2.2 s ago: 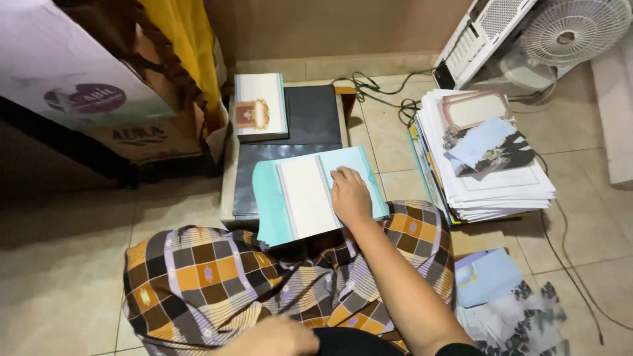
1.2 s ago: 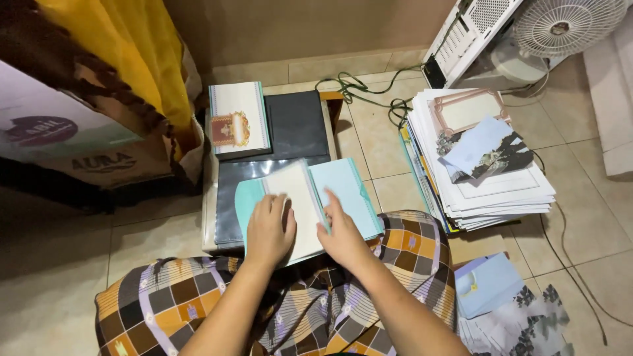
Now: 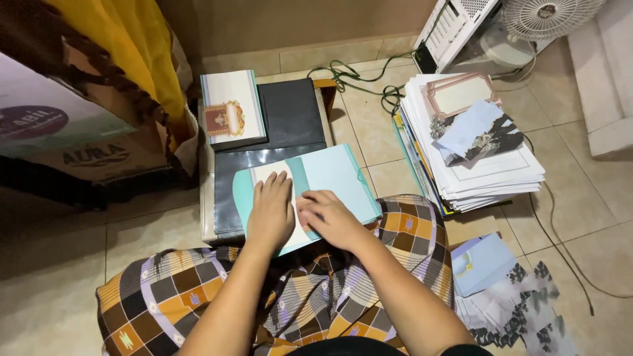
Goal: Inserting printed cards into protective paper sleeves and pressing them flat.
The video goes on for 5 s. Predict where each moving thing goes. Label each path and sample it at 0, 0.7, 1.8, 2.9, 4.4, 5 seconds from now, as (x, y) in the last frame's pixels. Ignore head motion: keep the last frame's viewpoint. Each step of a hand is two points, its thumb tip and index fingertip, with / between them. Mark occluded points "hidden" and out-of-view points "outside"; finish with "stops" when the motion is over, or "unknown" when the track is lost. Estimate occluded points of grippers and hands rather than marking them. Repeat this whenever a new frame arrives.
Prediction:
left hand: (288, 199)/(290, 181) (296, 200)/(294, 177) (303, 194)/(295, 171) (302, 200)/(295, 174) (306, 197)/(302, 174) (305, 192)/(302, 171)
right hand: (305, 212)/(299, 210) (311, 194)/(296, 172) (312, 198)/(305, 177) (322, 212)/(304, 193) (312, 192)/(307, 170) (316, 196)/(307, 174)

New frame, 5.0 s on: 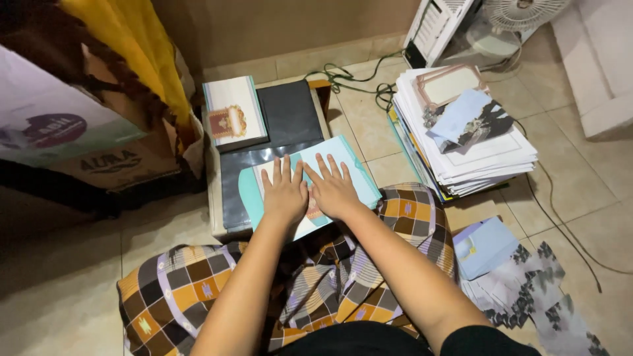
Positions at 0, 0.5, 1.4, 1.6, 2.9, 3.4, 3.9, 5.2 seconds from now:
left hand: (304, 183)/(300, 164) (299, 182)/(296, 163) (299, 188)/(298, 168) (298, 181)/(297, 162) (294, 191)/(290, 168) (293, 190)/(288, 169) (291, 190)/(288, 169) (288, 188)/(292, 171)
right hand: (315, 185)/(305, 165) (318, 200)/(310, 179) (310, 192)/(304, 172) (315, 201)/(307, 180) (305, 178)/(291, 159) (298, 188)/(295, 165) (303, 201)/(300, 178) (312, 191)/(304, 175)

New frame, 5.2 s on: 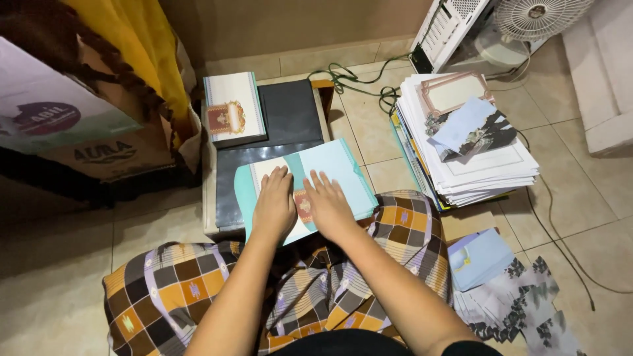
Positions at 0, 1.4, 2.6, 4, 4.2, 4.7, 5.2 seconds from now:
left hand: (287, 191)/(291, 175) (300, 193)/(303, 192) (298, 179)/(297, 159) (296, 193)/(291, 171) (301, 206)/(295, 182) (294, 184)/(289, 162) (304, 206)/(302, 180)
right hand: (311, 197)/(304, 180) (319, 207)/(316, 175) (317, 218)/(306, 194) (316, 221)/(305, 199) (308, 189)/(297, 169) (315, 213)/(305, 192) (317, 193)/(306, 178)

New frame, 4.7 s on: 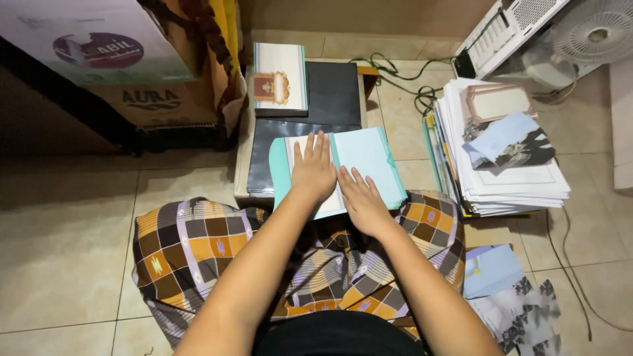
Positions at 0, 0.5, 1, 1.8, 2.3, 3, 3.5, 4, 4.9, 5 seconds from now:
cream and teal printed folding card: (315, 177) (317, 177) (308, 178) (307, 177) (311, 165) (274, 71) stops
cream and teal printed folding card: hidden hidden (357, 168) (357, 168) (357, 168) (336, 166) (339, 162) (341, 164) (319, 163) (320, 165)
left hand: (329, 163)/(325, 140) (336, 185)/(337, 160) (347, 209)/(337, 187) (345, 220)/(325, 187) (295, 194)/(299, 192) (269, 101)/(251, 91) (347, 158)/(336, 137) (334, 168)/(338, 166) (325, 167)/(328, 161) (322, 176)/(328, 157)
right hand: (345, 195)/(338, 172) (350, 175)/(342, 159) (392, 161)/(401, 150) (399, 152)/(393, 152) (398, 153)/(390, 154) (388, 160)/(392, 156) (379, 168)/(395, 154) (374, 161)/(383, 143) (323, 194)/(309, 174) (335, 176)/(324, 156)

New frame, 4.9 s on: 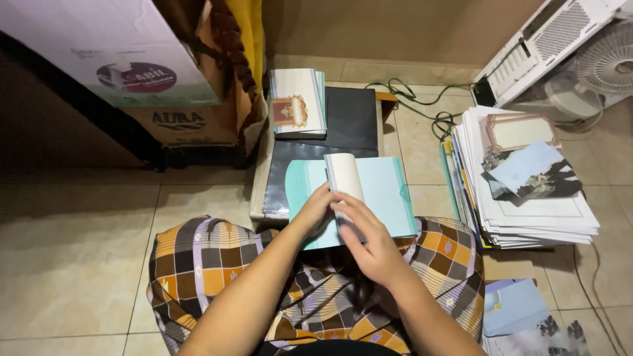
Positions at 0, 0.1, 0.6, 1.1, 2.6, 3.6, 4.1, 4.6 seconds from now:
cream and teal printed folding card: (341, 198) (340, 197) (339, 200) (339, 203) (330, 207) (335, 211) (339, 198) (344, 193)
left hand: (341, 193)/(345, 186) (337, 201)/(344, 183) (341, 196)/(345, 179) (351, 192)/(350, 173) (338, 184)/(332, 165) (344, 193)/(338, 170) (357, 185)/(351, 168) (342, 184)/(340, 169)
right hand: (341, 226)/(328, 205) (353, 205)/(342, 185) (362, 202)/(349, 180) (364, 204)/(353, 181) (363, 206)/(356, 186) (357, 188)/(343, 167) (370, 197)/(363, 176) (372, 202)/(361, 182)

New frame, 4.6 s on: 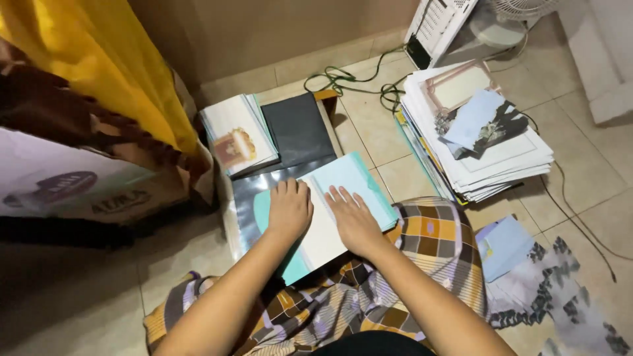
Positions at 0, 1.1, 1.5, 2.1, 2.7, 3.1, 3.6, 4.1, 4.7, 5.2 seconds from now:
left hand: (309, 200)/(302, 185) (315, 204)/(309, 179) (308, 206)/(303, 183) (310, 206)/(302, 184) (314, 218)/(306, 193) (321, 202)/(313, 180) (322, 230)/(316, 205) (310, 225)/(305, 199) (305, 227)/(302, 225) (294, 221)/(291, 197)
right hand: (342, 213)/(326, 195) (333, 217)/(319, 200) (321, 204)/(308, 184) (317, 201)/(307, 181) (312, 195)/(301, 175) (345, 236)/(332, 214) (338, 235)/(325, 214) (338, 236)/(342, 214) (343, 225)/(333, 222) (340, 219)/(334, 198)

